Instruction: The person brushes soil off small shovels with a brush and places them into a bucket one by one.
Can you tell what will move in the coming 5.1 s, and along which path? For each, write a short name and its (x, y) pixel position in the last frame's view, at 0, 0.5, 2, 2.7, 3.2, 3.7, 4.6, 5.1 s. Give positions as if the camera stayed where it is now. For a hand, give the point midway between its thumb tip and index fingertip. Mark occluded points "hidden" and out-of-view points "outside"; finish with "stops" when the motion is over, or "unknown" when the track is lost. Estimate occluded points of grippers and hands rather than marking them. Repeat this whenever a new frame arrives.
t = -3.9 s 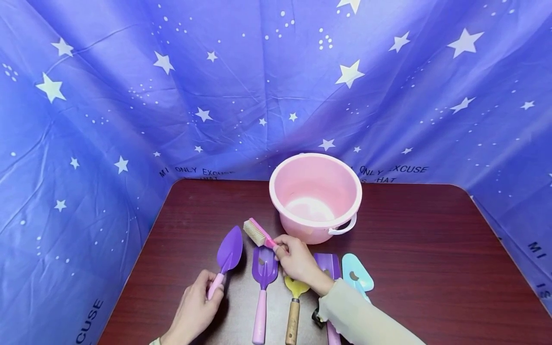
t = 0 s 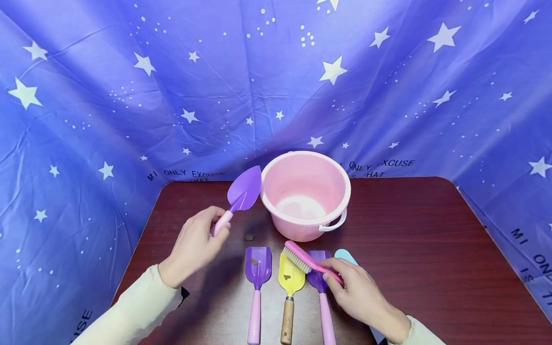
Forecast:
pointed purple shovel with pink handle: (240, 196) (262, 181) (309, 193) (307, 200) (306, 205) (306, 206) (297, 206) (297, 206)
pink brush: (307, 261) (314, 261) (324, 260) stops
left hand: (232, 224) (250, 205) (302, 195) (304, 200) (304, 200) (302, 200) (290, 192) (274, 202)
right hand: (329, 274) (337, 275) (347, 275) stops

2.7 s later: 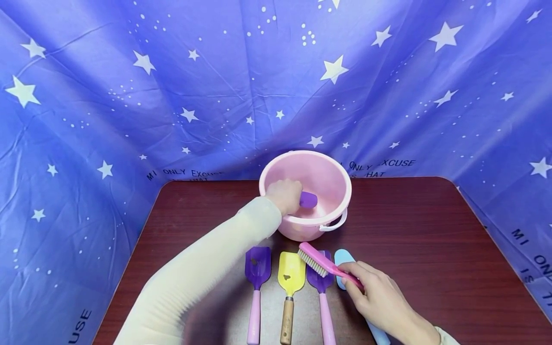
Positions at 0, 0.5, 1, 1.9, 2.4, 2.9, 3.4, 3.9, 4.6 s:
pointed purple shovel with pink handle: (307, 200) (306, 205) (306, 206) (297, 206) stops
left hand: (304, 200) (304, 199) (303, 200) (291, 191) (274, 202) (259, 243) (255, 275) (254, 297) (259, 305)

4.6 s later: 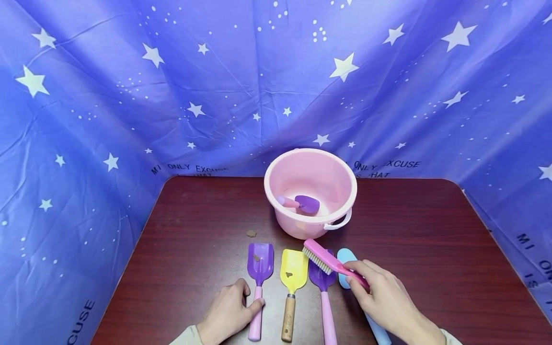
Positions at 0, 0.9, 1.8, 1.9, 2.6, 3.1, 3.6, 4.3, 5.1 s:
square purple shovel with pink handle: (260, 279) (258, 279) (256, 281) (255, 280) (253, 280) (248, 279) (243, 276) stops
pink brush: (330, 260) (329, 260) (328, 260) (328, 261) (314, 261) (297, 258) (279, 261) (264, 264) (259, 267)
left hand: (262, 301) (261, 303) (253, 306) (252, 306) (247, 304) (243, 302) (240, 299) stops
right hand: (354, 276) (353, 276) (353, 276) (351, 276) (336, 275) (319, 272) (301, 274) (284, 274) (279, 277)

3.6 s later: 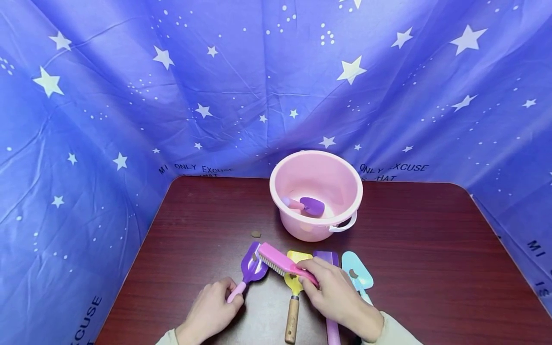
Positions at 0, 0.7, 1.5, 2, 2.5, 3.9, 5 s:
pink brush: (284, 263) (268, 265) (264, 268) (269, 258) (274, 249) (261, 269) (271, 251)
right hand: (305, 276) (288, 276) (283, 279) (288, 269) (292, 260) (281, 279) (290, 263)

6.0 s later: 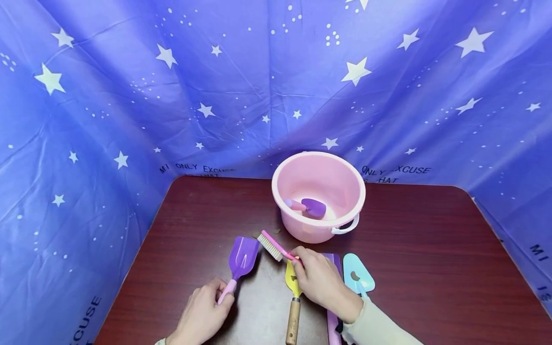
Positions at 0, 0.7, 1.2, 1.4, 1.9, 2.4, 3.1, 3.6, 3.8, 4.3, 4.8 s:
square purple shovel with pink handle: (238, 271) (235, 264) (240, 264) (242, 265) (245, 270) (248, 271) (249, 271) (250, 272) stops
pink brush: (279, 249) (277, 264) (270, 278) (269, 280) (275, 275) (283, 258) (282, 269) (274, 284) (275, 283) (283, 272) (286, 259)
left hand: (236, 298) (235, 291) (239, 293) (240, 295) (241, 300) (246, 302) (247, 301) (249, 301) stops
right hand: (299, 260) (296, 277) (289, 289) (287, 292) (288, 284) (297, 269) (296, 278) (289, 293) (288, 290) (294, 279) (301, 271)

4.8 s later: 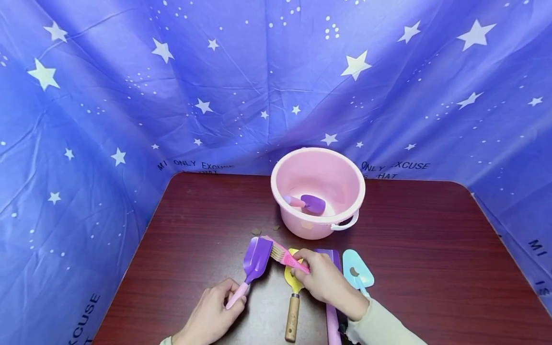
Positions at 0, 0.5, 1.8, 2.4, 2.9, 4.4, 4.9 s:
square purple shovel with pink handle: (252, 272) (248, 269) (241, 245) (241, 229) (247, 214) (293, 185) (304, 180)
pink brush: (285, 256) (291, 256) (323, 259) (333, 260) (344, 257) (363, 250) (367, 249)
left hand: (249, 302) (246, 299) (239, 274) (239, 257) (244, 241) (282, 203) (288, 195)
right hand: (300, 267) (309, 269) (344, 273) (357, 275) (368, 273) (388, 266) (390, 263)

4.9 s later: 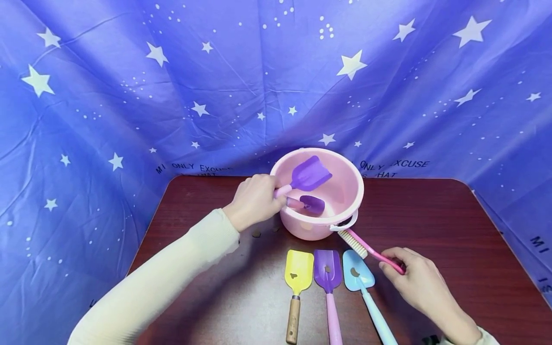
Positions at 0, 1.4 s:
square purple shovel with pink handle: (301, 181) (320, 193)
left hand: (286, 196) (313, 195)

